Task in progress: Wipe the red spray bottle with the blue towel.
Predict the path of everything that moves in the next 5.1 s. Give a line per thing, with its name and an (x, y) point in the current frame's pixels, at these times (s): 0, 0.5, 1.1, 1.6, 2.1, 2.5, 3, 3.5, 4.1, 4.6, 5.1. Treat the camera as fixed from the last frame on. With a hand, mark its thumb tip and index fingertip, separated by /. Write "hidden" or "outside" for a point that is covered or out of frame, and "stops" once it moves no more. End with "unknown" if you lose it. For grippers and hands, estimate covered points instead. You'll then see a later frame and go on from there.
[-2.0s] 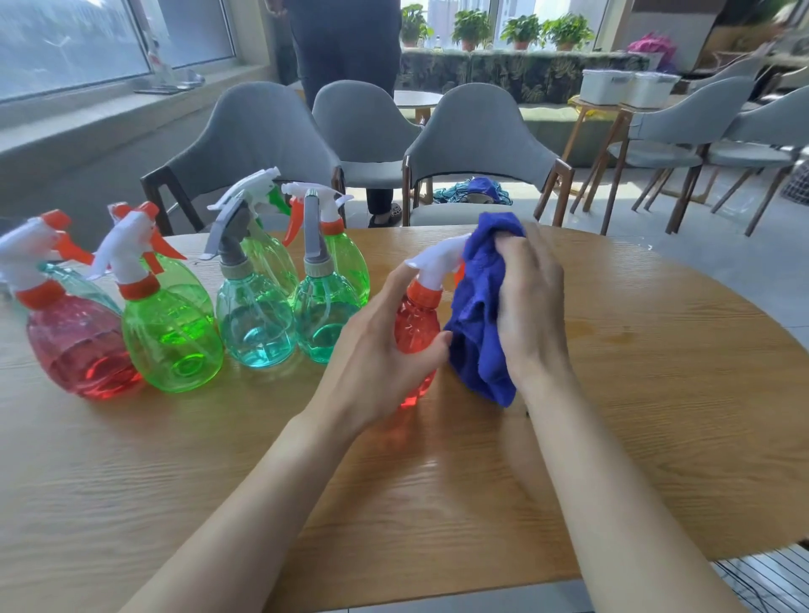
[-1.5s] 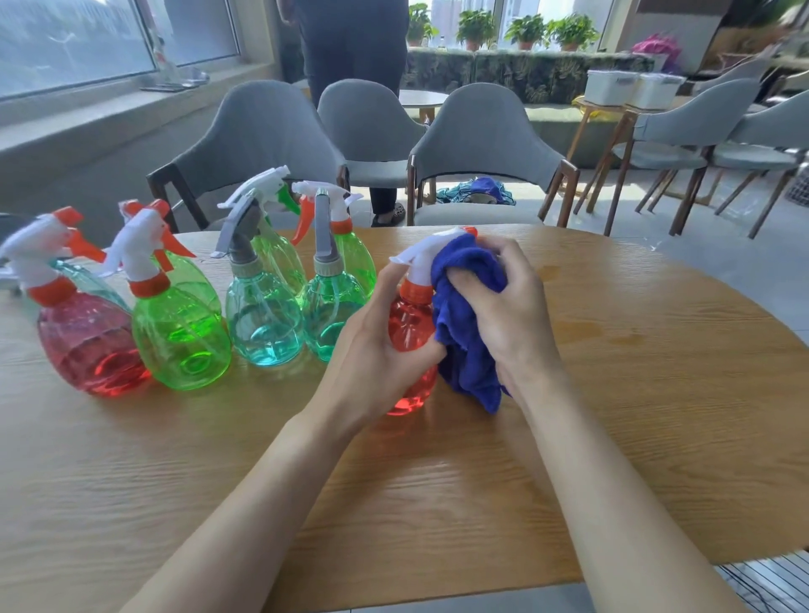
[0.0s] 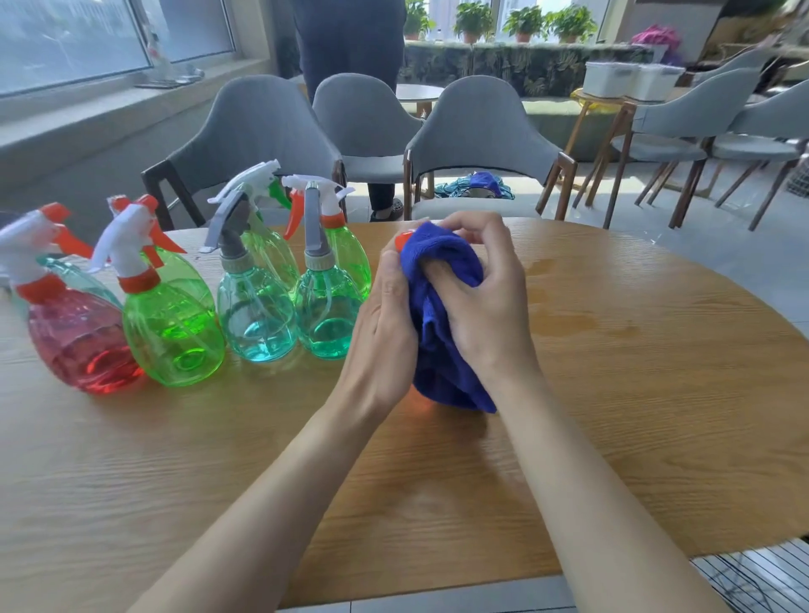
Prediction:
bright red spray bottle: (407, 243) (412, 243) (400, 243) (411, 304) (409, 290) (411, 295) (406, 288) (426, 354) (405, 260) (396, 254) (411, 311)
blue towel: (437, 322) (443, 341) (446, 329) (451, 341) (448, 336) (447, 363) (452, 345) (391, 289) (432, 343) (423, 348) (443, 356)
left hand: (384, 248)/(430, 232) (384, 247)/(437, 233) (391, 247)/(420, 231) (384, 250)/(429, 252) (387, 246)/(437, 250) (385, 251)/(436, 257) (385, 249)/(434, 264) (401, 287)/(421, 267) (384, 253)/(427, 263) (377, 252)/(425, 259) (384, 256)/(435, 268)
right hand: (418, 255)/(437, 228) (405, 274)/(442, 233) (418, 250)/(436, 240) (442, 259)/(462, 204) (451, 244)/(445, 227) (430, 291)/(459, 235) (459, 252)/(449, 242) (388, 220)/(382, 219) (474, 242)/(461, 231) (429, 268)/(436, 267) (461, 268)/(473, 287)

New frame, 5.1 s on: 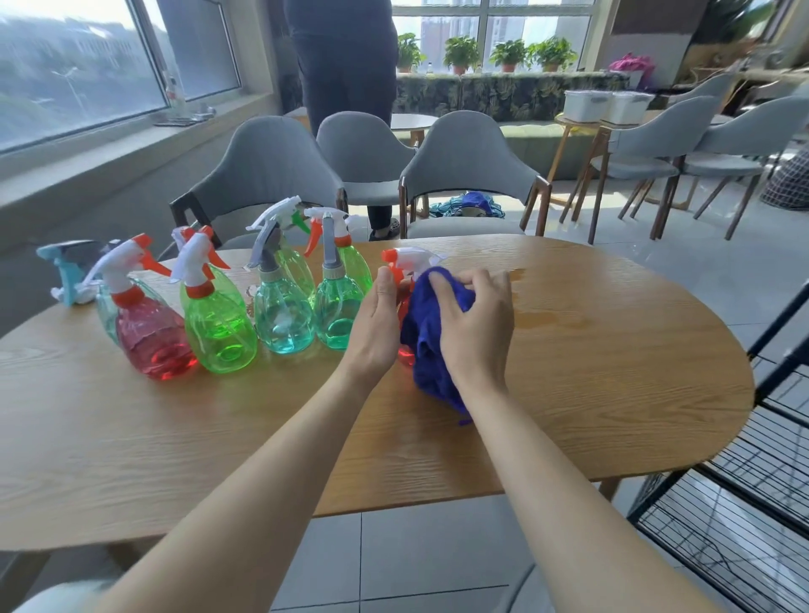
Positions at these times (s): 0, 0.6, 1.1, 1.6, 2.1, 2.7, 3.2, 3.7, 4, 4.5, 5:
bright red spray bottle: (404, 307) (422, 319) (411, 285) (411, 287) (420, 307) (432, 313) (430, 282) (425, 277) (427, 288) (439, 289) (441, 270)
blue towel: (429, 339) (447, 360) (420, 343) (423, 346) (443, 343) (459, 344) (431, 323) (431, 320) (425, 337) (480, 331) (473, 324)
left hand: (383, 266)/(422, 275) (385, 270)/(413, 269) (383, 269)/(417, 275) (383, 270)/(418, 274) (386, 268)/(418, 271) (404, 276)/(430, 278) (404, 271)/(431, 286) (408, 277)/(431, 297) (403, 274)/(430, 291) (421, 253)/(424, 251) (492, 248)/(483, 254)
right hand: (439, 273)/(450, 288) (484, 330)/(465, 315) (421, 288)/(433, 286) (425, 288)/(439, 288) (460, 301)/(478, 284) (500, 308)/(497, 283) (421, 316)/(427, 295) (421, 302)/(431, 286) (417, 324)/(418, 309) (493, 276)/(485, 286) (487, 233)/(465, 268)

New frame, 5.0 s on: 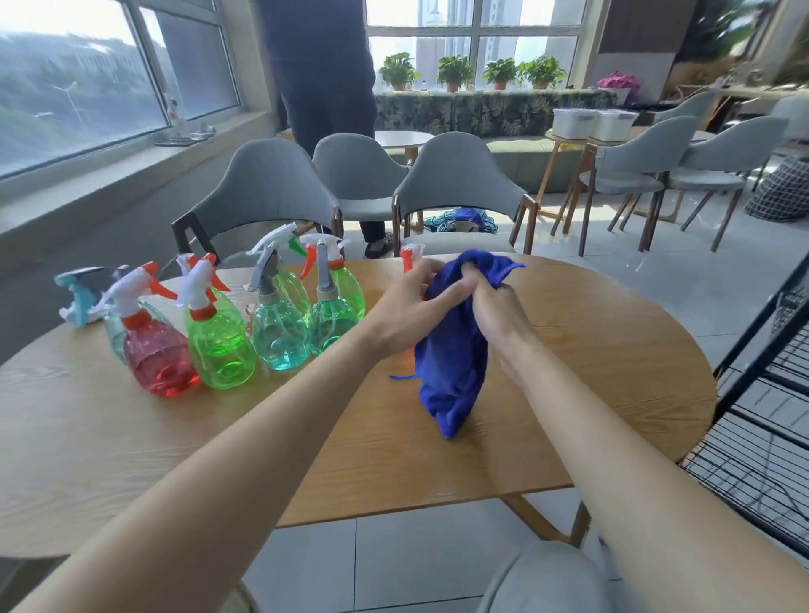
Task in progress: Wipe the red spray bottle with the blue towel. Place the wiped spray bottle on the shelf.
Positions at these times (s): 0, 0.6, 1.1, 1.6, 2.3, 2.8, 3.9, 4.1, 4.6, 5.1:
blue towel: (453, 344) (435, 310) (461, 306) (478, 329) (496, 315) (489, 283) (505, 386) (501, 389) (506, 372) (506, 372)
left hand: (467, 275)/(461, 279) (435, 222)/(416, 228) (400, 230)/(421, 247) (438, 222)/(460, 213) (436, 213)/(446, 220) (452, 158)/(471, 163) (465, 374)/(460, 372) (460, 339)/(461, 351) (491, 301)/(485, 296) (489, 310)/(495, 316)
right hand: (464, 261)/(446, 291) (479, 207)/(488, 224) (497, 216)/(507, 240) (461, 207)/(462, 213) (518, 204)/(508, 203) (559, 191)/(551, 199) (541, 428)/(536, 419) (547, 389)/(534, 380) (539, 324)/(540, 313) (510, 314)/(504, 314)

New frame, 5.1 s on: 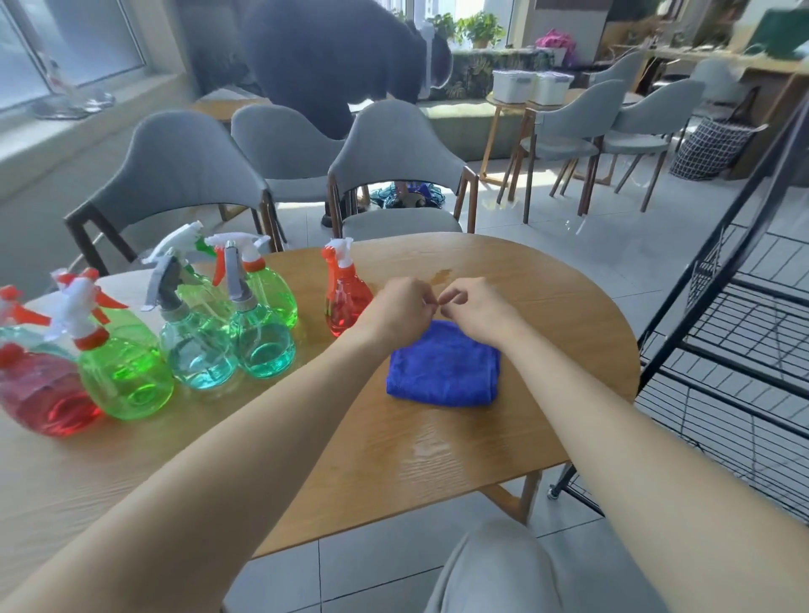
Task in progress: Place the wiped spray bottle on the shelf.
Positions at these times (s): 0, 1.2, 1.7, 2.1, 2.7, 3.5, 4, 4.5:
bright red spray bottle: (346, 298) (347, 304) (385, 291) (456, 291) outside outside outside outside
teal spray bottle with gray trigger: (259, 335) (290, 320) (340, 247) (429, 224) (769, 168) (740, 280) (731, 270) (729, 267)
left hand: (424, 304)/(431, 309) (320, 245)/(293, 226) (335, 186)/(336, 172) (437, 150)/(443, 129) outside outside (805, 211)/outside outside
right hand: (446, 306)/(439, 306) (345, 258)/(321, 258) (399, 264)/(380, 251) (455, 253)/(467, 232) outside outside outside outside

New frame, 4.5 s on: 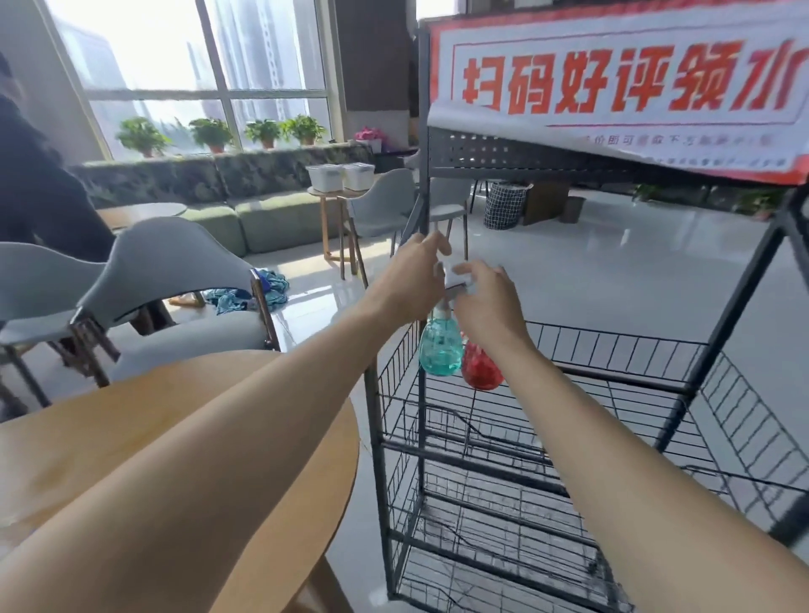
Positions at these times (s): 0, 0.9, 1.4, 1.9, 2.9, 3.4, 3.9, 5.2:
teal spray bottle with gray trigger: outside outside outside outside (55, 384) (387, 282) (520, 373) (528, 366)
green spray bottle with red trigger: outside outside outside outside (198, 374) (476, 316) (567, 384) (585, 369)
left hand: (434, 263)/(444, 250) outside outside outside (38, 347)/(25, 379) (414, 259)/(357, 272) (547, 357)/(506, 384) (493, 338)/(487, 333)
right hand: (458, 294)/(452, 269) outside outside outside (107, 357)/(171, 336) (443, 273)/(479, 278) (544, 353)/(578, 352) (527, 325)/(540, 311)

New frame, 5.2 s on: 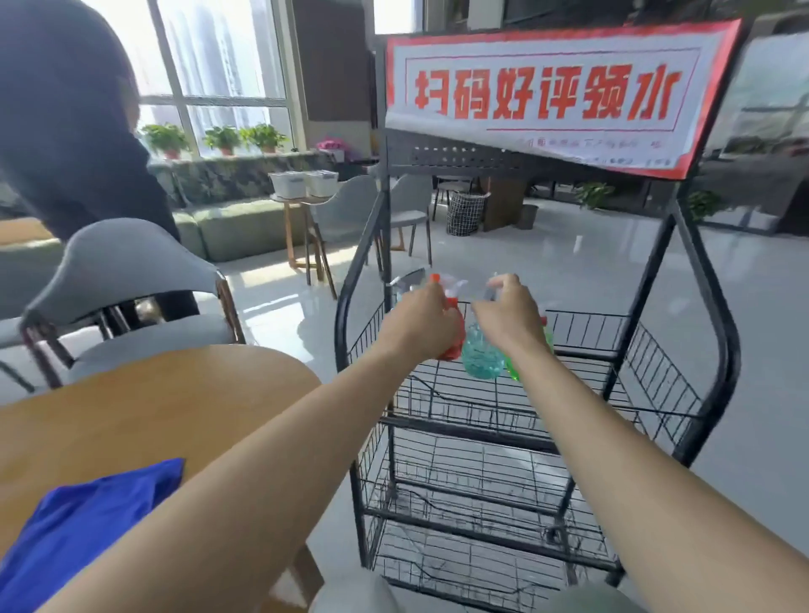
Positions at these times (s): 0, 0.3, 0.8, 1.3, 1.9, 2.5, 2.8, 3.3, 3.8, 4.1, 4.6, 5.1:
green spray bottle with red trigger: outside outside outside outside outside outside outside (15, 399) (352, 339) (419, 334) (404, 353) (392, 354)
green spray bottle with green trigger: outside outside outside outside outside outside outside (141, 385) (424, 343) (466, 341) (433, 363) (431, 359)
left hand: (447, 308)/(442, 305) (319, 312)/(316, 299) outside outside outside outside outside (60, 270)/(10, 239) (388, 239)/(349, 207) (445, 275)/(413, 230) (407, 326)/(387, 277) (403, 299)/(395, 261)
right hand: (476, 297)/(486, 285) (339, 285)/(333, 270) outside outside outside outside outside (85, 267)/(97, 260) (394, 235)/(399, 231) (462, 263)/(464, 257) (434, 304)/(435, 295) (426, 281)/(421, 267)

